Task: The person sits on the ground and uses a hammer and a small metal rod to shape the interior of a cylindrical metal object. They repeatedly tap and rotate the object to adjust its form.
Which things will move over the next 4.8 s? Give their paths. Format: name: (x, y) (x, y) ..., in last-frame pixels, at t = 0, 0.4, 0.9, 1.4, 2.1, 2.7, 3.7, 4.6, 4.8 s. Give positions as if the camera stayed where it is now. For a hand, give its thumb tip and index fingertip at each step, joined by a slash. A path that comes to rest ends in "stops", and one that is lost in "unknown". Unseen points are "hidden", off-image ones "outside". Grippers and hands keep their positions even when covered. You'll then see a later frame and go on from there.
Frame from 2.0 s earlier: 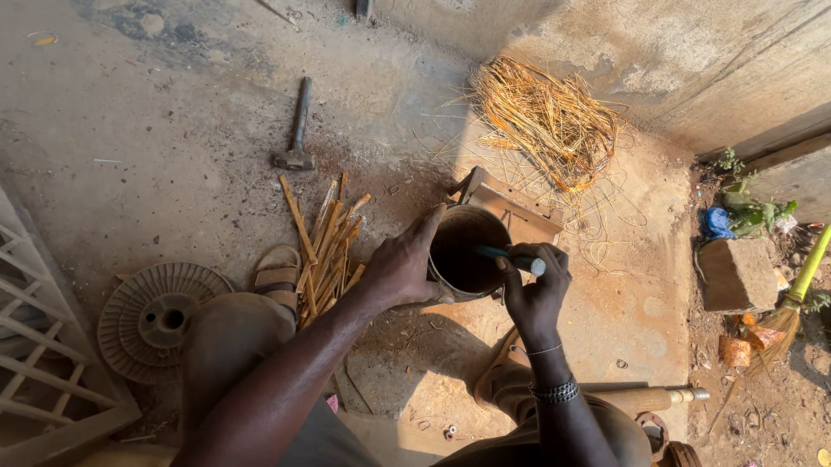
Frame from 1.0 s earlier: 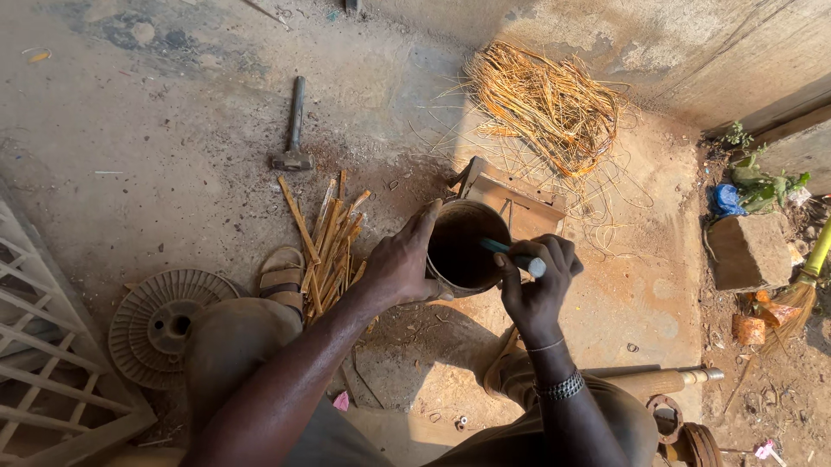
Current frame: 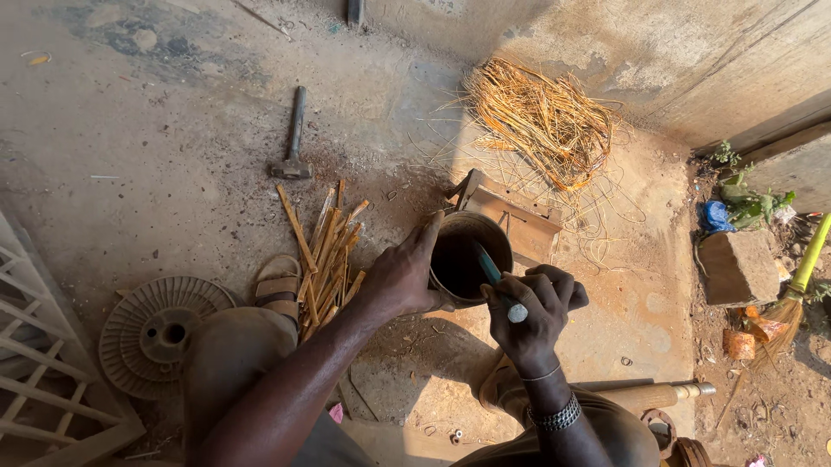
teal metal chisel rod: (497, 279) (495, 272) (494, 268) (505, 266) (521, 273) (522, 272) (512, 270) (519, 274) (509, 268)
right hand: (482, 280)/(496, 274) (485, 279)/(498, 275) (487, 275)/(499, 269) (497, 266)/(512, 263) (509, 266)/(521, 273) (513, 256)/(524, 268) (502, 268)/(515, 272) stops

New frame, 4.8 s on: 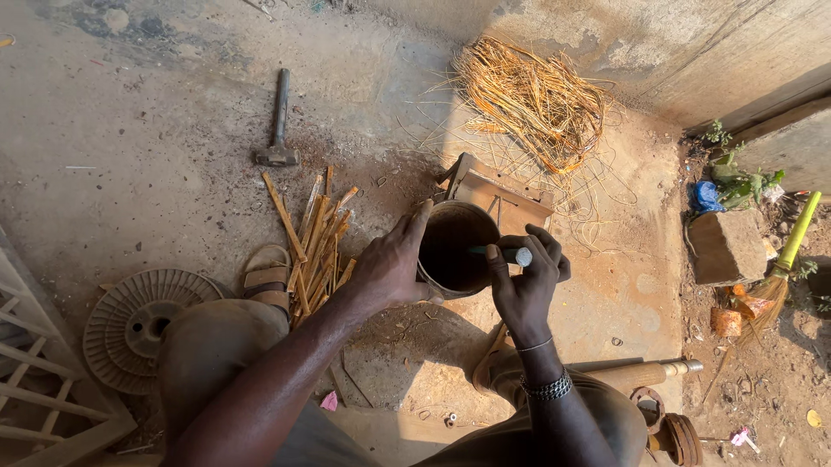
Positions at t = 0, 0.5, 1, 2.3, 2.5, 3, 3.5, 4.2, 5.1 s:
rusty hollow metal cylinder: (456, 250) (454, 252) (428, 256) (442, 258) (449, 267) (455, 257) (454, 265) (455, 256) (441, 263)
teal metal chisel rod: (499, 253) (503, 261) (476, 287) (513, 255) (508, 268) (497, 265) (492, 266) (498, 250) (501, 271)
left hand: (438, 303)/(417, 198) (438, 296)/(421, 196) (439, 212)/(445, 203) (441, 222)/(428, 193) (448, 266)/(429, 201) (452, 310)/(457, 229) (443, 323)/(445, 223) (441, 314)/(442, 208) (427, 321)/(434, 222)
right hand: (495, 249)/(505, 253) (488, 254)/(497, 254) (465, 286)/(473, 276) (509, 256)/(517, 246) (501, 269)/(510, 258) (497, 274)/(505, 263) (485, 272)/(496, 258) (494, 250)/(501, 242) (483, 270)/(494, 256)

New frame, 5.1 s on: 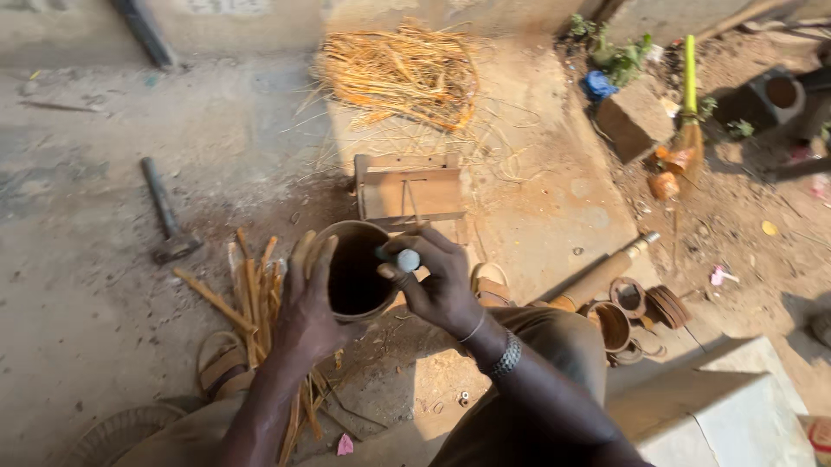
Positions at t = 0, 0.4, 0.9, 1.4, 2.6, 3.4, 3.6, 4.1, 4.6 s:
rusty hollow metal cylinder: (356, 272) (340, 277) (363, 262) stops
teal metal chisel rod: (396, 257) (369, 272) (396, 259) (393, 251) (403, 243) (397, 233) (390, 242) (373, 255) (375, 256)
left hand: (371, 330)/(327, 240) (364, 331)/(327, 244) (380, 320)/(321, 224) (382, 317)/(329, 225) (384, 318)/(337, 225) (385, 317)/(339, 225) (386, 318)/(338, 225) (386, 315)/(333, 222) (385, 315)/(332, 222)
right hand: (380, 265)/(383, 247) (364, 288)/(370, 265) (382, 262)/(391, 247) (380, 252)/(391, 238) (389, 246)/(400, 236) (387, 231)/(398, 219) (380, 249)/(392, 234) (378, 269)/(378, 253) (379, 268)/(383, 252)

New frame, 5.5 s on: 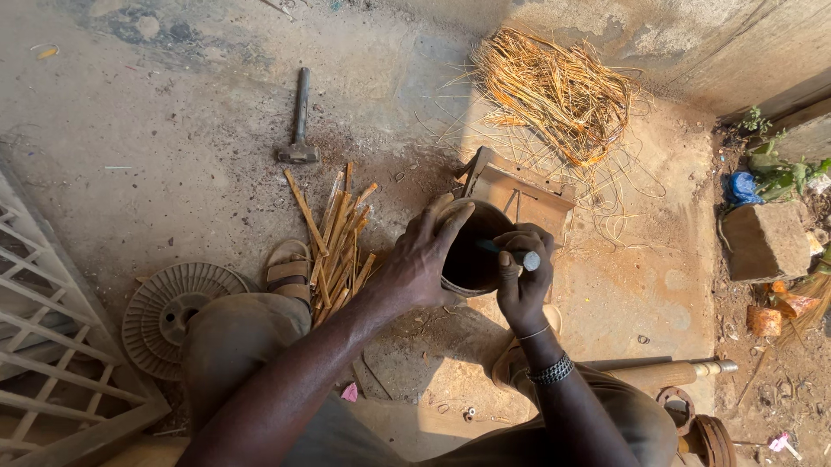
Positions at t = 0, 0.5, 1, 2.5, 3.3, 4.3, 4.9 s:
teal metal chisel rod: (506, 252) (495, 260) (474, 291) (521, 250) (520, 253) (508, 258) (516, 249)
left hand: (461, 309)/(463, 204) (454, 308)/(463, 204) (475, 215)/(476, 205) (447, 306)/(447, 207) stops
right hand: (500, 250)/(504, 247) (486, 261)/(491, 252) (459, 303)/(465, 290) (515, 250)/(528, 238) (513, 257)/(525, 247) (509, 268)/(519, 257) (518, 258)/(526, 248)

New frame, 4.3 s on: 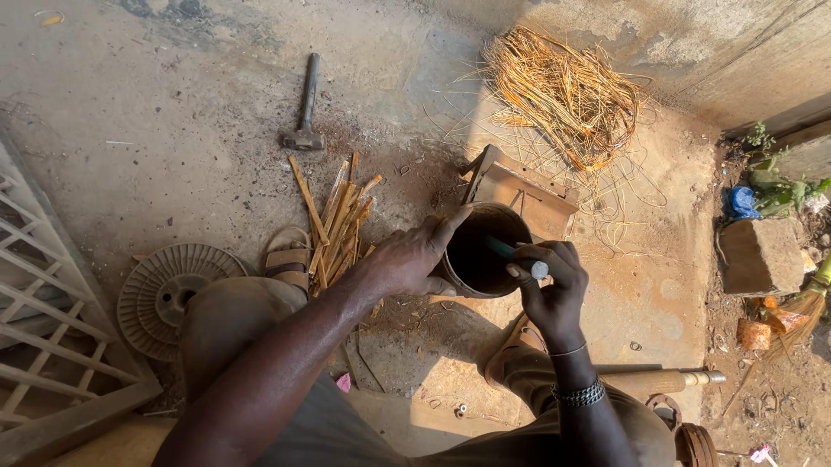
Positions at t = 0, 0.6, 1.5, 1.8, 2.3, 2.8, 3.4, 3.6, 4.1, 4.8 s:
teal metal chisel rod: (514, 257) (522, 248) (492, 267) (489, 271) (491, 261) (518, 257) (531, 252) (541, 258) (554, 266) (540, 253)
right hand: (514, 267)/(525, 257) (524, 258)/(533, 248) (491, 283)/(492, 274) (487, 296)/(489, 285) (503, 283)/(498, 268) (511, 264)/(525, 254) (524, 255)/(537, 249) (530, 256)/(536, 246) (540, 256)/(548, 252) (525, 259)/(531, 249)

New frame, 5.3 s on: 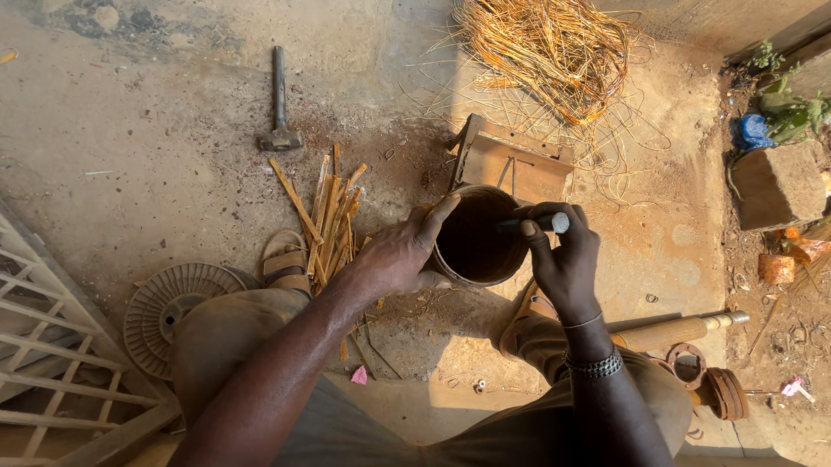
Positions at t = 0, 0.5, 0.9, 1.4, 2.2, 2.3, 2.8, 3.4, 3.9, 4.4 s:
rusty hollow metal cylinder: (476, 236) (477, 237) (480, 237) (478, 236) (483, 236) (482, 234) (483, 236) (480, 235) (456, 230) (454, 246)
teal metal chisel rod: (530, 224) (528, 229) (532, 242) (526, 234) (539, 248) (533, 249) (548, 249) (531, 243) (527, 239) (543, 254)
left hand: (447, 292)/(450, 192) (445, 291)/(452, 193) (445, 288)/(451, 192) (444, 289)/(453, 192) (446, 288)/(454, 192) (446, 288)/(453, 191) (447, 290)/(453, 193) (443, 288)/(452, 193) (495, 200)/(495, 171) (467, 201)/(466, 189)
right hand: (526, 226)/(535, 220) (524, 228)/(533, 227) (509, 232)/(516, 230) (506, 229)/(516, 229) (520, 239)/(533, 243) (521, 236)/(531, 243) (536, 233)/(548, 236) (525, 233)/(534, 236) (502, 236)/(513, 230) (526, 255)/(545, 251)

